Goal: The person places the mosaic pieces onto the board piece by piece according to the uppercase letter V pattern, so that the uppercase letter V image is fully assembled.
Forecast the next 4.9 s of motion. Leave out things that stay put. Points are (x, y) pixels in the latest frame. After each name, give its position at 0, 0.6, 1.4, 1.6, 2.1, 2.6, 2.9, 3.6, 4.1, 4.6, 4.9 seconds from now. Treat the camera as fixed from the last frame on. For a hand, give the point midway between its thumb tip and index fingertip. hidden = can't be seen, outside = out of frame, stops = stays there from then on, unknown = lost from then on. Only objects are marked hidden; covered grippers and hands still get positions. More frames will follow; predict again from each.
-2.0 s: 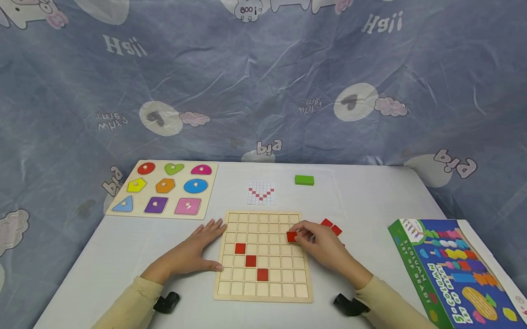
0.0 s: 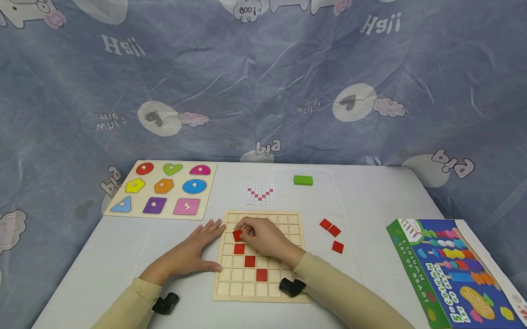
right hand: (244, 233) (237, 235) (235, 237) (235, 237) (236, 236) (243, 238) (251, 240) (275, 244) (291, 244) (312, 243) (325, 244)

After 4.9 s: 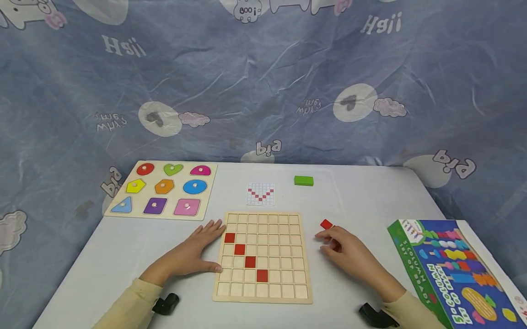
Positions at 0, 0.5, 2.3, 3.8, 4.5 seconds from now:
red square mosaic tile: (338, 247) (338, 247) (329, 245) (290, 253) (280, 261)
right hand: (325, 244) (340, 244) (335, 245) (298, 251) (289, 259)

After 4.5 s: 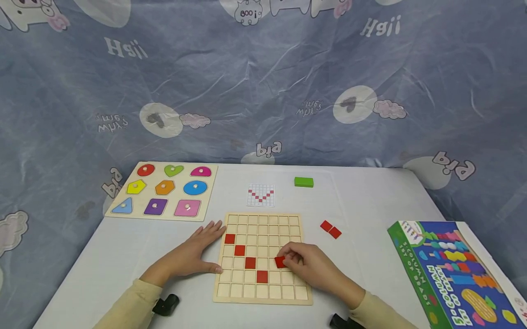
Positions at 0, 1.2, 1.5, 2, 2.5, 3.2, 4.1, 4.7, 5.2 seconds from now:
red square mosaic tile: (335, 232) (335, 232) (335, 232) (335, 232) (335, 232) hidden (333, 232) (323, 240) (322, 241)
right hand: (289, 260) (280, 264) (280, 265) (283, 262) (291, 259) (328, 237) (341, 235) (331, 241) (329, 242)

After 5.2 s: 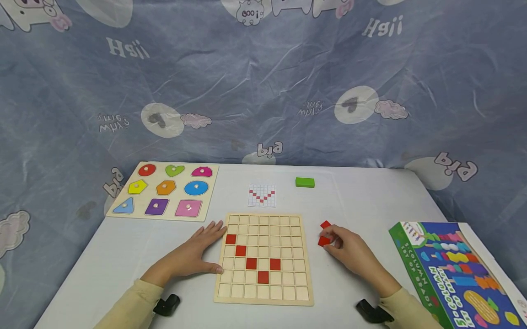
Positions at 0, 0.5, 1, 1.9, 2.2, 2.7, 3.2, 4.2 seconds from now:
red square mosaic tile: (324, 241) (322, 242) (315, 242) (296, 250) (292, 252) (287, 252) stops
right hand: (330, 243) (329, 241) (323, 241) (304, 249) (300, 253) (295, 253) stops

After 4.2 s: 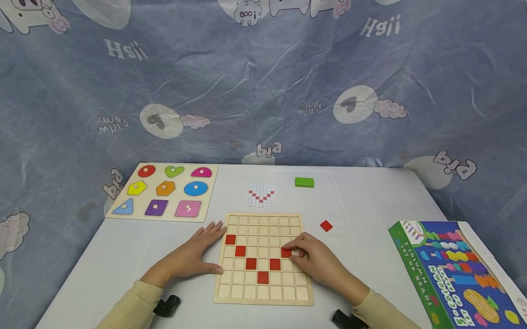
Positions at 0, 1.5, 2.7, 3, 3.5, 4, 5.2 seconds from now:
red square mosaic tile: (326, 226) (326, 225) (321, 237) (321, 238) (318, 236) (310, 236) (297, 241)
right hand: (294, 254) (333, 227) (326, 239) (326, 239) (325, 236) (317, 236) (304, 242)

